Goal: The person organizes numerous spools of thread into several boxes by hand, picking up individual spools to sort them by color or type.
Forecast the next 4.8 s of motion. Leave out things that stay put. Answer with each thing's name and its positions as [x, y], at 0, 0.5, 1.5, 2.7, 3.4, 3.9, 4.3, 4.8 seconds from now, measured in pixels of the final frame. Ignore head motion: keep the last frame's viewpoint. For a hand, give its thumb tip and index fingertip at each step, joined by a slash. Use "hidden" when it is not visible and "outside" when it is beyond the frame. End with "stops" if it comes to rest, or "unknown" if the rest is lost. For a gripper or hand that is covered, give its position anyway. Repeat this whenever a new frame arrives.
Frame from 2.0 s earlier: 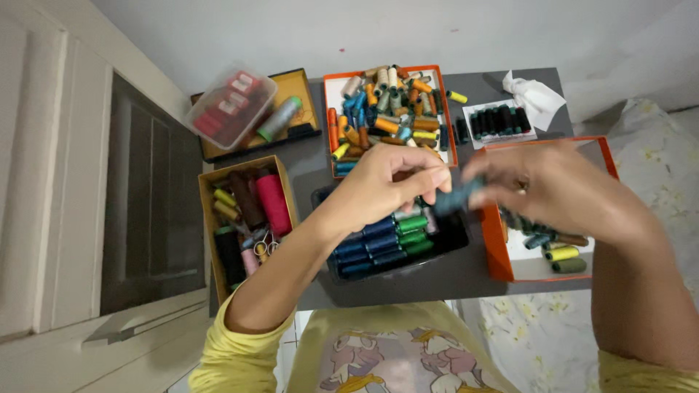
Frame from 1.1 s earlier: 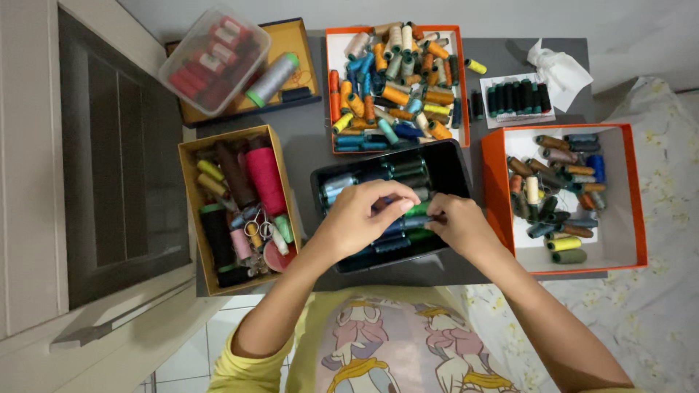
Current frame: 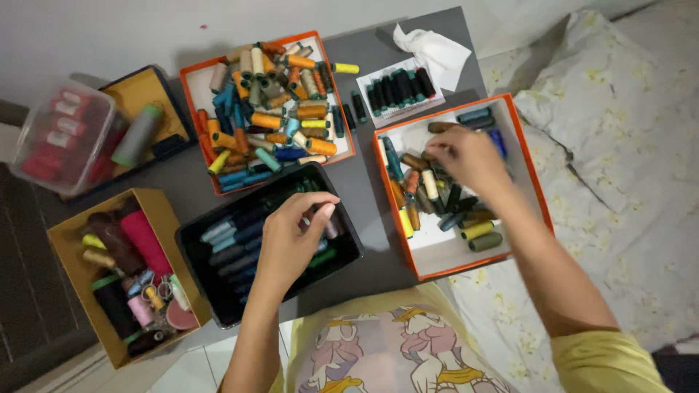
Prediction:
mint green thread spool: hidden hidden hidden [440, 152] [396, 187] [363, 184] [347, 245] [283, 256]
left hand: [330, 208]/[333, 199] [319, 203]/[320, 194] [277, 223]/[280, 214] [402, 235]/[393, 181] [363, 200]/[371, 199] [332, 223]/[340, 237] [323, 231]/[328, 250] [262, 245]/[266, 229]
right hand: [432, 149]/[431, 142] [409, 150]/[423, 147] [401, 162]/[400, 152] [456, 160]/[439, 109] [411, 197]/[407, 171] [382, 196]/[372, 176] [351, 230]/[338, 207] [343, 227]/[331, 221]

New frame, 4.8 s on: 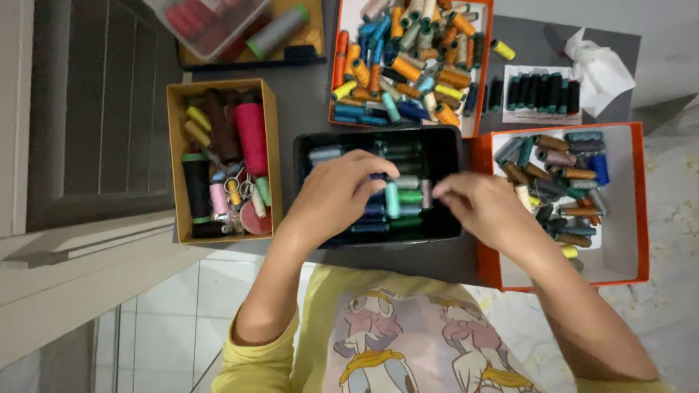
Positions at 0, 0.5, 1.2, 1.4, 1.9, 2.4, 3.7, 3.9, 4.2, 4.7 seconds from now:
mint green thread spool: [392, 199] [389, 202] [407, 222] [407, 224] hidden hidden [403, 218] stops
olive green thread spool: [577, 265] [577, 265] [577, 265] [577, 265] [577, 265] [577, 265] [558, 269] [555, 266] [562, 263] [428, 214]
left hand: [381, 180]/[392, 166] [355, 183]/[361, 169] [358, 188]/[355, 177] [355, 217]/[346, 205] [351, 211]/[344, 212] [351, 214]/[344, 213] [463, 187]/[458, 178] [395, 178]/[387, 169] [379, 175]/[373, 164] [368, 184]/[364, 173]
right hand: [447, 195]/[437, 185] [408, 192]/[385, 185] [412, 216]/[416, 209] [418, 227]/[421, 213] [398, 221]/[405, 213] [382, 218]/[392, 211] [555, 274]/[551, 259] [555, 271]/[550, 253] [562, 268]/[557, 254] [442, 223]/[434, 213]

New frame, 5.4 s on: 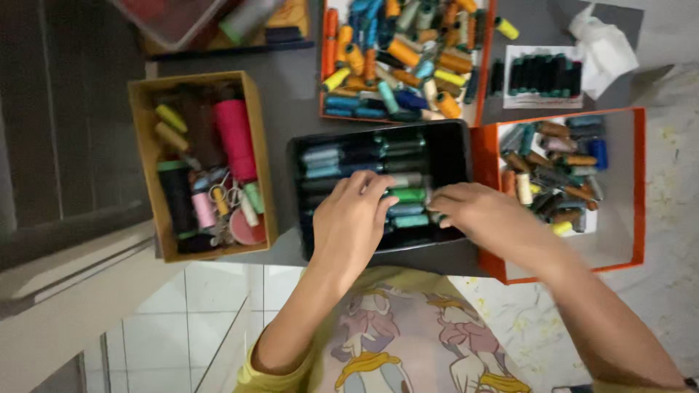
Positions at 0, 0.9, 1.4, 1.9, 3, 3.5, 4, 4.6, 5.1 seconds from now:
yellow thread spool: [561, 228] [585, 229] [685, 204] [662, 155] [685, 113] [472, 160] [448, 155] [428, 151] [428, 151]
yellow thread spool: [489, 224] [489, 224] hidden hidden hidden hidden hidden hidden [627, 240]
left hand: [392, 199]/[389, 184] [427, 185]/[426, 171] [626, 266]/[631, 184] [645, 167]/[614, 192] [612, 159]/[582, 187] [482, 160]/[507, 145] [413, 188]/[429, 169] [447, 179]/[454, 150] [429, 165]/[431, 137]
right hand: [452, 228]/[439, 210] [594, 245]/[592, 222] outside/[684, 184] [668, 184]/[669, 160] [670, 165]/[684, 134] [486, 179]/[482, 156] [438, 169]/[439, 166] [502, 244]/[495, 202] [628, 277]/[649, 220]

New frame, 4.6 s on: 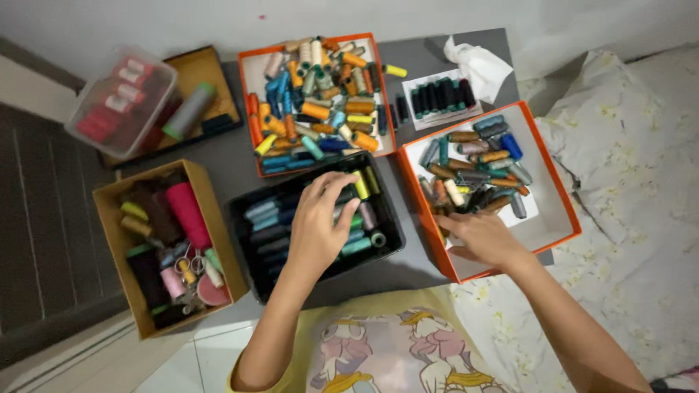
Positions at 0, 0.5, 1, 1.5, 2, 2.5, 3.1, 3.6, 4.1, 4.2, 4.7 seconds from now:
yellow thread spool: hidden [541, 218] [355, 187] [360, 185] [366, 181] stops
thin yellow thread spool: hidden hidden hidden hidden hidden hidden [497, 188] [498, 162] [520, 160] [565, 161] outside
left hand: [356, 201]/[354, 177] [337, 193]/[332, 171] [316, 211]/[308, 189] [313, 204]/[306, 182] [360, 193]/[359, 171] [398, 205]/[400, 187] [475, 204]/[482, 176] [493, 170]/[497, 155] [510, 184]/[504, 198] [482, 167]/[480, 189] [494, 185]/[499, 166]
right hand: [453, 250]/[434, 213] [544, 250]/[540, 196] [365, 205]/[351, 170] [367, 207]/[361, 172] [488, 190]/[476, 171] [462, 191]/[461, 177] [513, 205]/[509, 192] [551, 205]/[554, 175] [536, 171]/[533, 151] [578, 162]/[571, 148] outside

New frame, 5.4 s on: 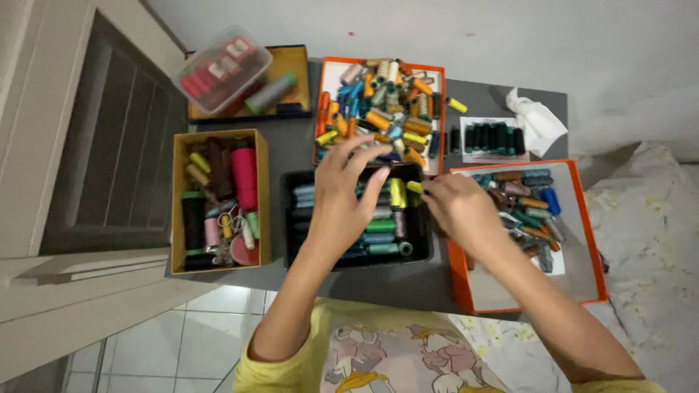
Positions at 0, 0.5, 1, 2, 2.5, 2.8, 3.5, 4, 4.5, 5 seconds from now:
thin yellow thread spool: [416, 188] [400, 183] [416, 191] stops
small yellow thread spool: [457, 105] [457, 105] [475, 94] [448, 164] [418, 221] stops
left hand: [386, 171]/[386, 148] [365, 184]/[365, 166] [374, 184]/[377, 171] [429, 140]/[446, 122] [371, 176]/[373, 158] [370, 181]/[372, 162] [410, 199]/[413, 189] [417, 190]/[418, 184] [420, 191]/[419, 185] [377, 188]/[373, 182]
right hand: [428, 199]/[427, 186] [408, 190]/[407, 187] [473, 99]/[478, 95] [472, 167]/[462, 151] [426, 212]/[413, 204] [420, 209]/[415, 205] [428, 232]/[429, 229] [425, 232]/[424, 233] [426, 233]/[421, 228] [435, 151]/[434, 137]

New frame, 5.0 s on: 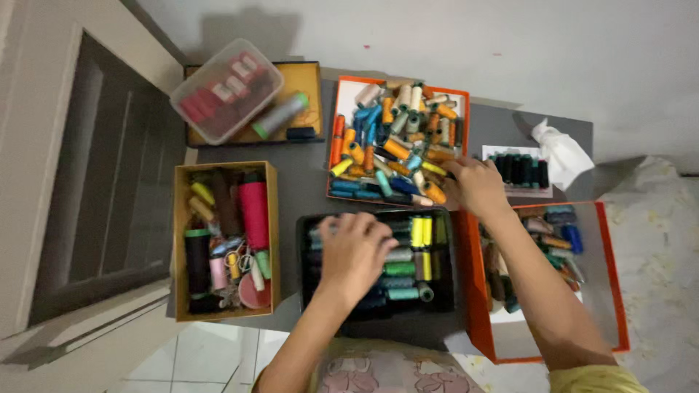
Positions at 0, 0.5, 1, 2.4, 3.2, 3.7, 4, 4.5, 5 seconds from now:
slim yellow thread spool: [435, 168] [487, 169] [525, 196] hidden hidden hidden hidden hidden hidden
yellow thread spool with dark core: [342, 167] [347, 170] [356, 150] [421, 256] [497, 215] [533, 273] [505, 208] [484, 337] [475, 311]
left hand: [392, 242]/[387, 234] [345, 175]/[335, 167] [356, 167]/[343, 158] [419, 268]/[418, 259] [445, 277]/[442, 289] [406, 238]/[403, 247] [439, 283]/[439, 289] [444, 288]/[446, 298] [437, 287]/[437, 298]
right hand: [448, 185]/[446, 169] [509, 179]/[505, 160] [548, 208]/[546, 182] [436, 257]/[419, 235] [531, 226]/[503, 212] [566, 271]/[542, 263] [526, 222]/[527, 222] [510, 339]/[495, 322] [502, 315]/[484, 295]

